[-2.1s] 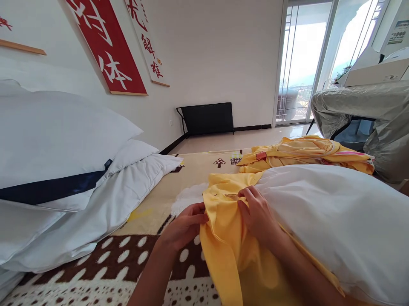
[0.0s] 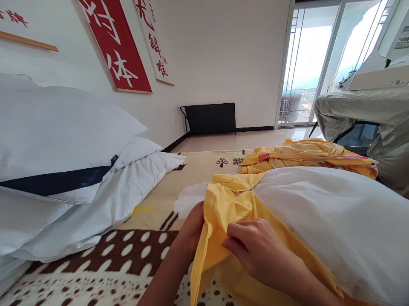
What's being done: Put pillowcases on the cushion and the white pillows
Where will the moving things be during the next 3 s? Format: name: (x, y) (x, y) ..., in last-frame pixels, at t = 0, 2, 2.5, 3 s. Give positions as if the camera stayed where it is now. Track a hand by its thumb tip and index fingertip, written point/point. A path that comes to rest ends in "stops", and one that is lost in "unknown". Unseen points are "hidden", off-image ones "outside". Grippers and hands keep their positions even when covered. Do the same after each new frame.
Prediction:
yellow pillowcase: (235, 238) (237, 250) (227, 247) (241, 246)
right hand: (226, 240)/(240, 250) (231, 220)/(232, 226) (230, 229)/(240, 240) (233, 206)/(235, 207)

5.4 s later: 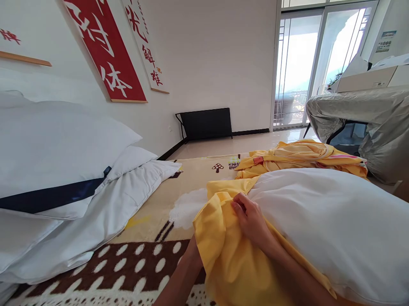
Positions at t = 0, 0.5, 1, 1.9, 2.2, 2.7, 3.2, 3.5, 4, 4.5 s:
yellow pillowcase: (238, 248) (239, 251) (240, 251) (242, 248) (235, 243) (243, 254) (244, 253) (244, 255) stops
right hand: (234, 203)/(237, 211) (229, 209)/(226, 213) (232, 212)/(228, 219) (247, 202)/(239, 196) (222, 226)/(222, 226) (223, 215)/(227, 221) (227, 210)/(232, 216) (224, 221)/(226, 222) (229, 215)/(233, 221) (228, 219)/(229, 224)

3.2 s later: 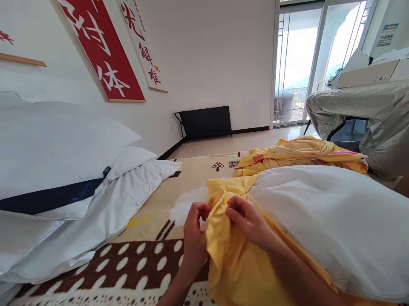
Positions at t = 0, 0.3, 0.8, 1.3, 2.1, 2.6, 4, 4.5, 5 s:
yellow pillowcase: (243, 251) (243, 253) (245, 253) (244, 256) (245, 254) (242, 261) (223, 264) (262, 243) (256, 238)
right hand: (225, 209)/(231, 214) (223, 220)/(225, 221) (228, 214)/(232, 220) (227, 218)/(228, 223) (223, 216)/(224, 216) (224, 222)/(220, 222) outside/(246, 281) (351, 254)/(340, 252) (262, 200)/(272, 199)

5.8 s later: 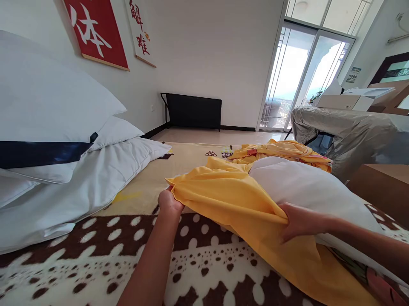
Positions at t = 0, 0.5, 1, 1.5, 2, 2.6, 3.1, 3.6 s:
yellow pillowcase: (246, 208) (237, 204) (234, 204) (237, 213) (238, 208) (234, 231) (240, 224) (253, 231)
white pillow with navy stripe: (307, 196) (307, 196) (307, 196) (307, 202) (315, 205) (323, 207) (332, 209) (332, 200)
right hand: (280, 238)/(272, 229) (275, 224)/(269, 222) (269, 235)/(269, 235) (285, 260)/(279, 251) (287, 247)/(276, 241) (294, 285)/(284, 271) (296, 280)/(284, 262) (311, 219)/(299, 217)

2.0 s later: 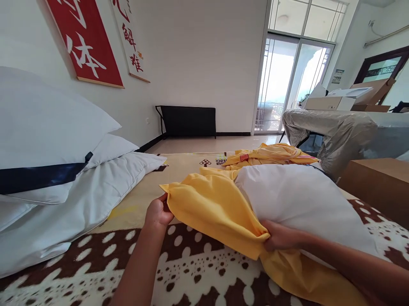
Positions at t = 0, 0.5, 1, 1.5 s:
yellow pillowcase: (227, 214) (224, 237) (229, 230) (241, 235)
white pillow with navy stripe: (297, 206) (310, 208) (315, 209) (309, 200)
left hand: (171, 193)/(175, 184) (137, 252)/(150, 232) (187, 225)/(180, 215) (172, 240)/(167, 232)
right hand: (272, 248)/(263, 242) (278, 283)/(270, 271) (279, 278)/(269, 262) (290, 219)/(282, 219)

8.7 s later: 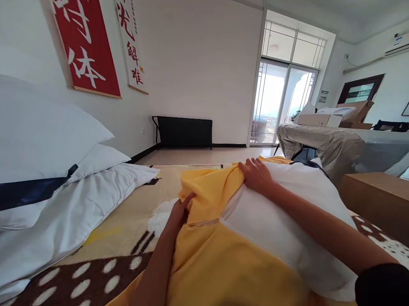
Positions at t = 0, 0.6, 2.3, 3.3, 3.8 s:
yellow pillowcase: (217, 242) (205, 227) (228, 199) (234, 203) (236, 202)
white pillow with navy stripe: (288, 221) (269, 195) (284, 181) (289, 177) (288, 176)
left hand: (195, 191)/(193, 194) (179, 200)/(172, 196) (210, 198)/(208, 207) (222, 215)/(212, 223) (224, 216)/(213, 230)
right hand: (245, 172)/(241, 168) (248, 182)/(236, 171) (229, 205)/(228, 204) (239, 192)/(230, 183) (241, 190)/(234, 191)

